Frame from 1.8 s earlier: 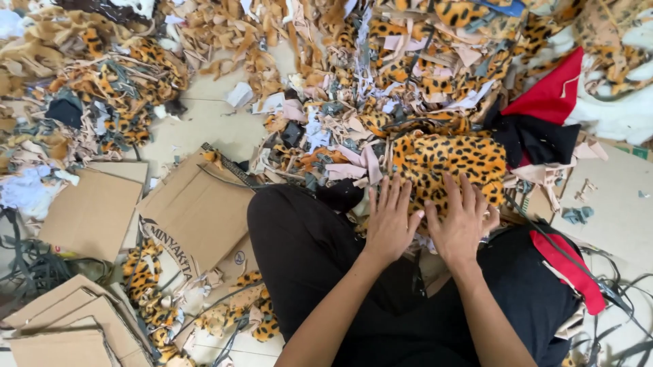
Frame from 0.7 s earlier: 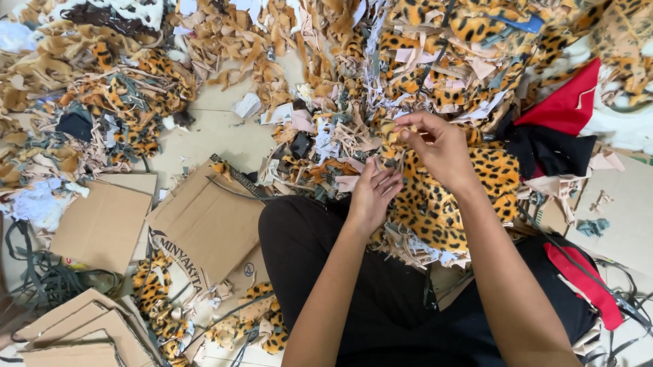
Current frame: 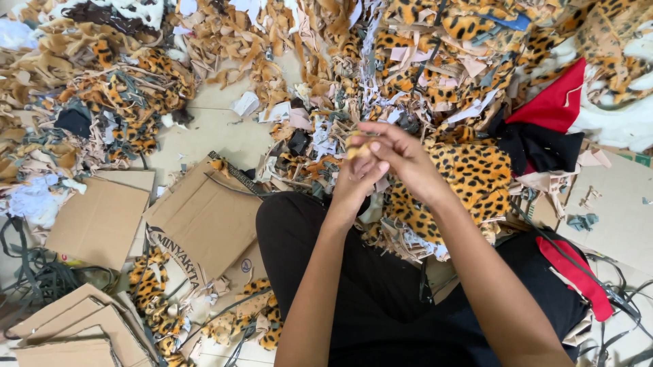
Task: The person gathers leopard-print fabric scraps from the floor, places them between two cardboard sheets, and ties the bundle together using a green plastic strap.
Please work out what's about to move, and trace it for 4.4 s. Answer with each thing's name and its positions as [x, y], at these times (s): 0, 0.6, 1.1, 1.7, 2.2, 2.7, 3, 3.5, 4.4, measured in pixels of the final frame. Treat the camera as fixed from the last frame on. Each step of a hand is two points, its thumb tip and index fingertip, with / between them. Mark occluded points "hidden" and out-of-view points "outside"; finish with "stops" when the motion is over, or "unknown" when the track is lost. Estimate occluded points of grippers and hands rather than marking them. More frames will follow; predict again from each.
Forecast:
small leopard-print fabric scrap: [358, 148] [365, 174] [430, 243] [480, 223] [479, 224] [461, 219] [461, 219] hidden hidden
narrow leopard-print fabric strip: hidden hidden hidden hidden hidden hidden hidden [394, 154] [413, 140]
left hand: [396, 160]/[381, 136] [368, 178]/[368, 170] [421, 240]/[413, 213] [455, 232]/[455, 220] [458, 236]/[457, 226] [399, 215]/[398, 204] [373, 203]/[369, 192] [355, 189]/[351, 180] [398, 182]/[395, 179]
right hand: [372, 146]/[357, 125] [373, 190]/[382, 190] [449, 260]/[446, 251] [502, 227]/[515, 220] [502, 224]/[510, 220] [467, 233]/[468, 223] [462, 223]/[463, 215] [389, 163]/[398, 155] [422, 134]/[419, 125]

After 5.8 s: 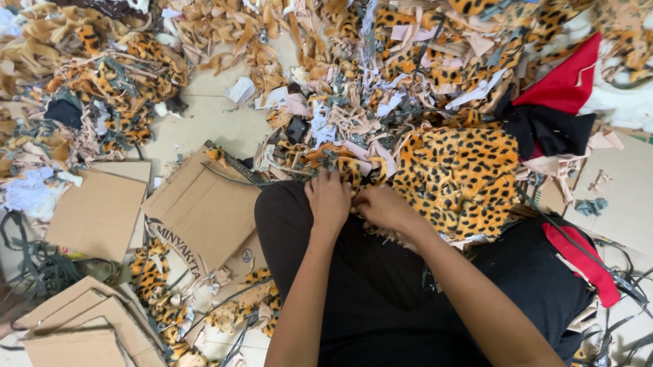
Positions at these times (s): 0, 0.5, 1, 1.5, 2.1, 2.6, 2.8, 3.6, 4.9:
crumpled leopard-print fabric scrap: hidden hidden hidden hidden hidden [344, 21] [339, 25] [340, 120] hidden
clump of black and mixed fabric scraps: hidden hidden hidden hidden hidden hidden hidden [354, 162] [342, 121]
left hand: [347, 183]/[339, 177] [325, 175]/[319, 162] [334, 172]/[328, 161] [333, 172]/[329, 145] [341, 172]/[335, 146] [345, 172]/[339, 145] [346, 170]/[338, 142] [345, 169]/[336, 150] [329, 159]/[330, 156]
right hand: [359, 210]/[355, 210] [349, 142]/[333, 134] [356, 135]/[344, 130] [353, 133]/[343, 129] [347, 124]/[345, 110] [342, 58]/[339, 36] [344, 61]/[340, 40] [347, 158]/[334, 140] [359, 136]/[343, 103]

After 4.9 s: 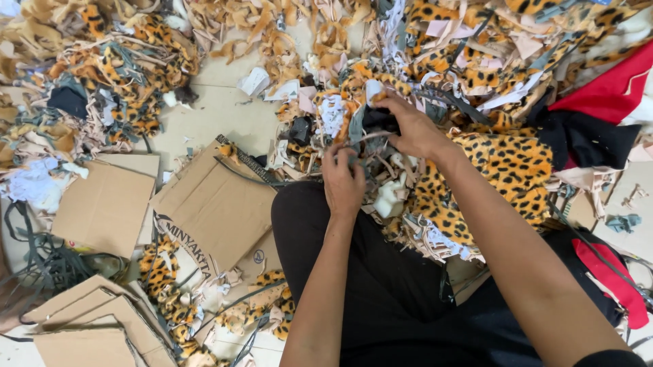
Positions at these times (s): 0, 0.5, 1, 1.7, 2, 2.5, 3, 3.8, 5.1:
clump of black and mixed fabric scraps: [369, 120] [388, 112] [403, 125] stops
short leopard-print fabric scrap: hidden hidden hidden hidden hidden [535, 113] [620, 87] [528, 298] [645, 339]
left hand: [353, 160]/[354, 157] [347, 164]/[345, 142] [346, 162]/[350, 159] [376, 159]/[361, 141] [377, 160]/[368, 145] [379, 159]/[371, 147] [392, 153]/[386, 141] [393, 210]/[381, 209] [442, 239]/[435, 224]
right hand: [387, 138]/[372, 102] [407, 120]/[405, 101] [378, 166]/[371, 160] [387, 146]/[384, 141] [389, 157]/[384, 149] [498, 118]/[514, 125] [498, 110]/[494, 100] [405, 222]/[408, 221] [484, 254]/[498, 241]

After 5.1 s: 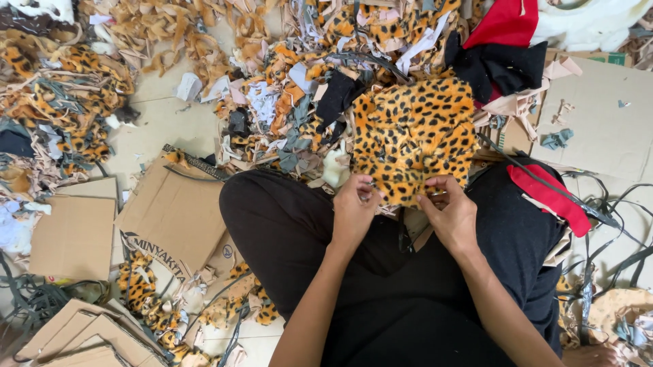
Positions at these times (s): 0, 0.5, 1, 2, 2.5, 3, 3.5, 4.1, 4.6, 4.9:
short leopard-print fabric scrap: [398, 192] [392, 191] [391, 186] [419, 183] [419, 183] [419, 183] [419, 183] hidden hidden hidden
left hand: [380, 193]/[371, 180] [370, 197]/[368, 188] [372, 193]/[369, 181] [381, 142]/[378, 144] [380, 146]/[380, 141] [405, 168]/[404, 147] [411, 186]/[410, 170] [418, 151]/[410, 121] [409, 148]/[409, 119] [410, 147]/[409, 119]
right hand: [419, 197]/[428, 182] [413, 194]/[421, 180] [415, 192]/[429, 178] [403, 186]/[403, 172] [403, 184]/[405, 169] [429, 172]/[428, 159] [442, 175]/[436, 167] [425, 148]/[434, 120] [414, 148]/[422, 122] [414, 148]/[422, 121]

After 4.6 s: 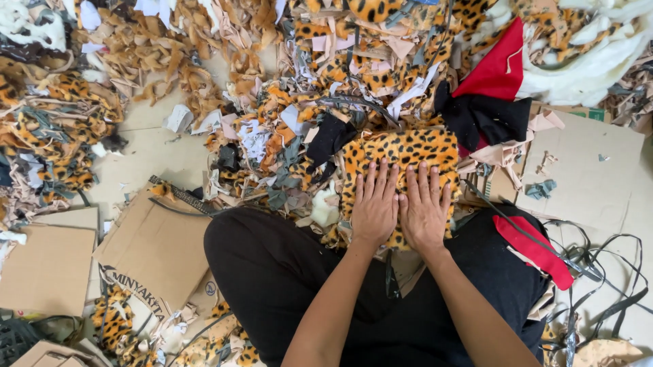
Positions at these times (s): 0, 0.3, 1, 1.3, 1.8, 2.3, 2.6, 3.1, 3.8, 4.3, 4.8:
plain square cardboard sheet: [580, 168] [580, 168] [580, 168] [580, 168] [580, 168] [649, 159] outside [412, 180] [405, 191] stops
dark green plastic strap: [520, 229] [520, 229] [520, 229] [520, 229] [520, 229] [520, 229] [520, 229] [520, 229] [520, 229] [520, 229] [499, 193]
left hand: [397, 193]/[397, 166] [397, 192]/[397, 165] [413, 202]/[407, 175] [420, 201]/[414, 175] [565, 200]/[549, 176] [568, 178]/[544, 163] [556, 151]/[542, 144] [360, 218]/[352, 201] [401, 191]/[399, 162] [402, 186]/[404, 157] [419, 194]/[403, 157]
right hand: [402, 193]/[410, 168] [402, 192]/[410, 168] [417, 199]/[423, 177] [426, 196]/[433, 174] [625, 214]/outside outside outside [460, 217]/[477, 189] [414, 186]/[418, 158] [406, 181]/[411, 154] [497, 187]/[497, 187]

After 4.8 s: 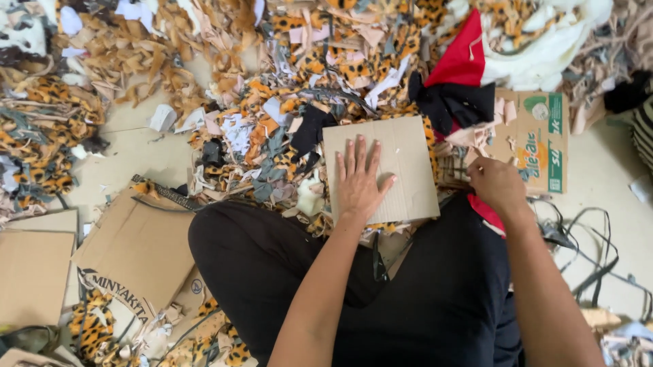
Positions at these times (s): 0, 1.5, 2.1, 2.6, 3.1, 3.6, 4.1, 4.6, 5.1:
dark green plastic strap: [471, 175] [403, 166] [404, 167] [403, 168] [396, 169] [372, 162] [372, 164] [371, 164] [378, 163]
white fluffy fabric scrap: [310, 196] [310, 196] [310, 196] [310, 196] [310, 196] [321, 193] [328, 194] [302, 194] [270, 193]
left hand: [395, 176]/[378, 142] [257, 186]/[240, 165] [293, 182]/[285, 187] [341, 159]/[343, 168] [382, 174]/[376, 154] [316, 201]/[311, 192] [324, 212]/[322, 204] [295, 209]/[278, 176] [368, 182]/[356, 165]
right hand: [468, 170]/[469, 171] [357, 169]/[381, 163] [356, 170]/[381, 163] [358, 172]/[381, 164] [373, 170]/[381, 174] [379, 159]/[376, 171] [377, 158]/[377, 172] [375, 160]/[373, 175] [376, 164]/[372, 177]

